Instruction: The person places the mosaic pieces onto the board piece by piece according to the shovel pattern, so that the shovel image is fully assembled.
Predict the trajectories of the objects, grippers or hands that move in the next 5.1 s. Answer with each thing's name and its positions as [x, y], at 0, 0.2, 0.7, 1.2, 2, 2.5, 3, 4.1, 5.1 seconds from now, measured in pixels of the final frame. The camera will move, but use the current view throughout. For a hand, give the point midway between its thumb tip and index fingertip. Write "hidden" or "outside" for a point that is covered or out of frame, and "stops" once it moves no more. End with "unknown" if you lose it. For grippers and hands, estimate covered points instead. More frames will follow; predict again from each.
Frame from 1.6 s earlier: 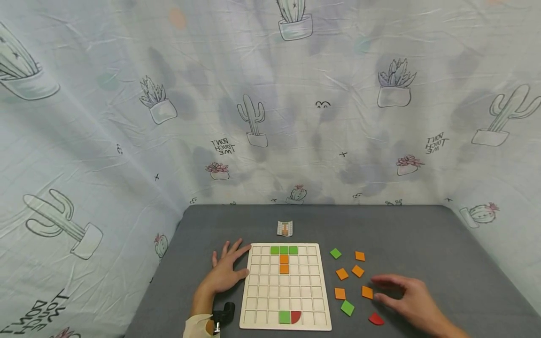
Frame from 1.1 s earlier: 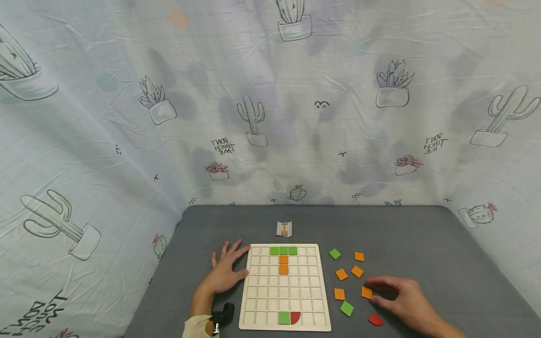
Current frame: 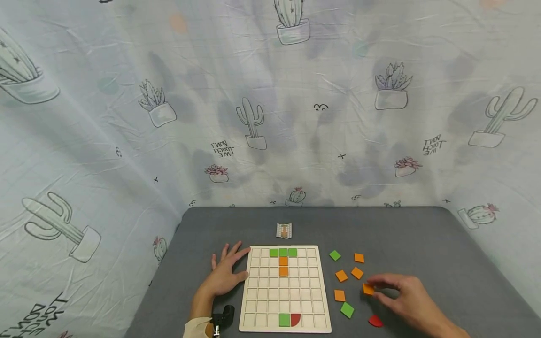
orange square tile: [369, 289] [365, 291] [346, 285] [324, 276] [292, 275] [286, 281] stops
right hand: [368, 294] [365, 295] [346, 289] [322, 279] [290, 278] [283, 283] [280, 282] [298, 283] [366, 284]

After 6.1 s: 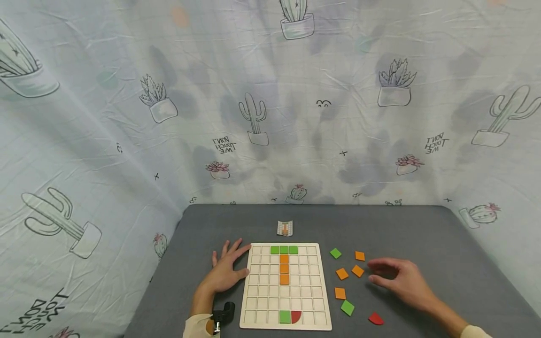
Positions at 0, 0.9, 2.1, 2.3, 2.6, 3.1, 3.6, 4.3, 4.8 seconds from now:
orange square tile: [358, 271] [358, 271] [352, 273] [343, 274] [325, 276] [305, 273] [289, 284] [285, 291] [285, 291]
right hand: [367, 274] [356, 274] [352, 277] [343, 278] [326, 279] [305, 275] [288, 286] [282, 293] [278, 294]

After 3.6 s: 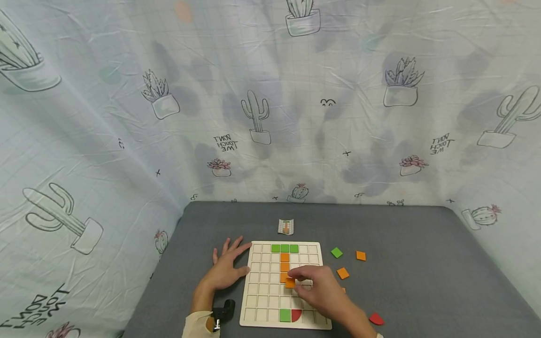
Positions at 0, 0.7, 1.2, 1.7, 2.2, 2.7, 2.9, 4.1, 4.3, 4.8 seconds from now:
right hand: [289, 285] [282, 292] [279, 292] [285, 292] [307, 289] [337, 282] [350, 277] [364, 256] stops

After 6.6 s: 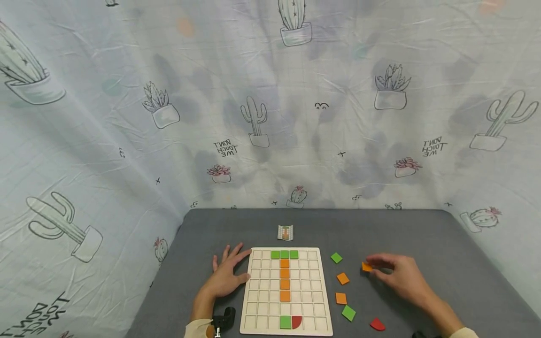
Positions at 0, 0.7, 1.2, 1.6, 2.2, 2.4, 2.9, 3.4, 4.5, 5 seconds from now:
orange square tile: [367, 268] [356, 280] [335, 287] [316, 295] [296, 303] [291, 306] [287, 308] [285, 309] [286, 314] [286, 314]
right hand: [368, 270] [356, 283] [334, 291] [315, 297] [293, 307] [287, 310] [283, 312] [281, 312] [308, 297] [338, 290]

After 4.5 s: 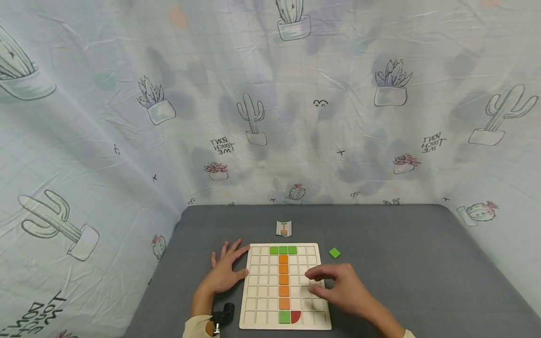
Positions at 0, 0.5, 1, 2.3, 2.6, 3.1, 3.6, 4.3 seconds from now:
right hand: [305, 286] [334, 279] [351, 279] [341, 273] stops

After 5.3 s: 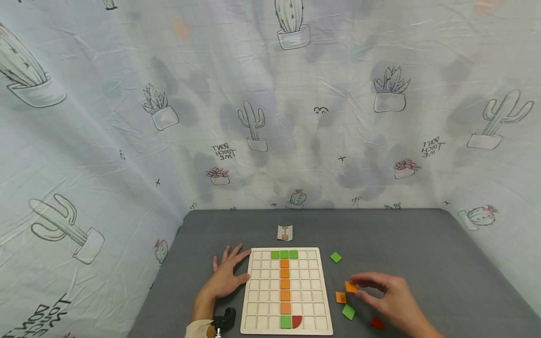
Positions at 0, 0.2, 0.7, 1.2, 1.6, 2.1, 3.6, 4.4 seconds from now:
orange square tile: [351, 287] [350, 287] [334, 285] [315, 284] [304, 286] [298, 291] [296, 296] [296, 296]
right hand: [351, 289] [350, 289] [334, 287] [315, 287] [304, 289] [296, 294] [294, 297] [326, 294]

